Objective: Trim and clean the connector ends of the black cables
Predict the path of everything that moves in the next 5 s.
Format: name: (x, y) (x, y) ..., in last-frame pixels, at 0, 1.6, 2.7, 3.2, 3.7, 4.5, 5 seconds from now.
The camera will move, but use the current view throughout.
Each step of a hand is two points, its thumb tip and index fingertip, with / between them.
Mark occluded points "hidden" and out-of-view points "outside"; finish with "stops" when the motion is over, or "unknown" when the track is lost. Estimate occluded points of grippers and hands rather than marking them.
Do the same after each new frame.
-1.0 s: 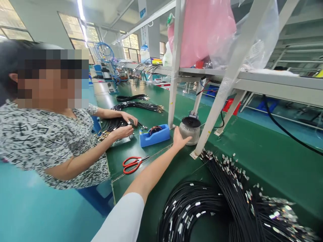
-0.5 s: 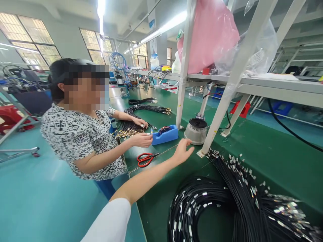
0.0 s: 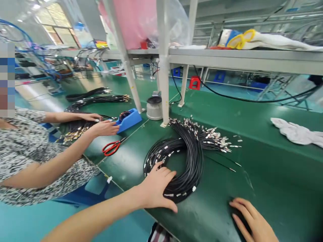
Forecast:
gray rotary tape dispenser machine: (155, 108) (155, 108) (156, 107) (155, 108) (154, 110) (150, 115) (149, 120)
large bundle of black cables: (179, 160) (208, 156) (205, 131) stops
left hand: (176, 207)/(179, 175) (193, 153)/(190, 141) (160, 112)/(150, 106) unknown
right hand: (237, 218)/(231, 206) (220, 158)/(226, 148) (224, 140)/(227, 137) stops

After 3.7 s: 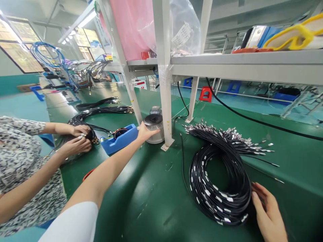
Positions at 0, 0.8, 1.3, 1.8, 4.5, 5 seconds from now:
gray rotary tape dispenser machine: (154, 128) (148, 135) (144, 143) hidden (179, 215) (168, 230)
left hand: (158, 130)/(149, 119) (150, 139)/(143, 125) (151, 147)/(136, 133) unknown

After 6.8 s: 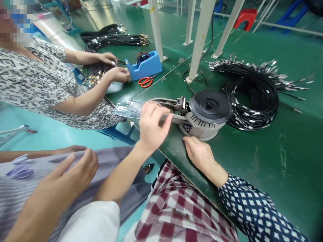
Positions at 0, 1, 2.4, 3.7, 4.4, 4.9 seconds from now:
gray rotary tape dispenser machine: (203, 116) (195, 108) (218, 119) stops
large bundle of black cables: (251, 97) (251, 97) (255, 118) (307, 140) (319, 146) outside
left hand: (173, 115)/(172, 115) (169, 104)/(169, 106) (253, 125)/(237, 111) (287, 135)/(279, 121) (319, 161)/(317, 146) (322, 182)/(316, 168)
right hand: (187, 144)/(185, 142) (200, 131)/(200, 133) (268, 119)/(275, 112) outside outside outside

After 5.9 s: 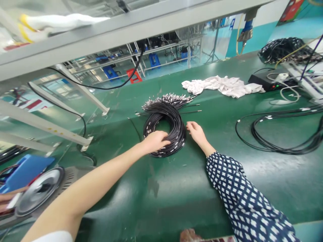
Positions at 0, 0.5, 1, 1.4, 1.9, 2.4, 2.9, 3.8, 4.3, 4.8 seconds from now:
large bundle of black cables: (165, 128) (162, 128) (161, 125) (162, 127) (158, 140) (165, 154) (176, 197) outside (174, 218) (185, 188)
left hand: (171, 141)/(164, 142) (162, 126)/(157, 129) (175, 149)/(168, 141) (174, 153)/(169, 140) (170, 185)/(172, 178) (129, 137)/(147, 134) (152, 137)/(174, 144) (142, 167)/(157, 149) (140, 191)/(142, 174) (165, 220)/(174, 221)
right hand: (188, 124)/(186, 124) (189, 121)/(185, 122) (163, 118)/(171, 109) (173, 113)/(175, 107) (185, 113)/(186, 116) (206, 126)/(205, 123) (223, 165)/(217, 155) (237, 186)/(228, 171) (219, 153)/(220, 148) (210, 123)/(215, 118)

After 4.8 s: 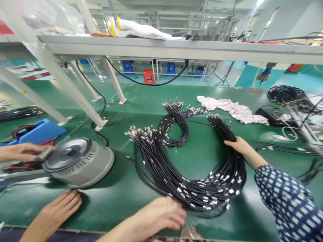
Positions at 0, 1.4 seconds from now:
left hand: (180, 207)/(185, 212) (179, 191)/(177, 178)
right hand: (224, 137)/(229, 134) (224, 156)/(239, 143)

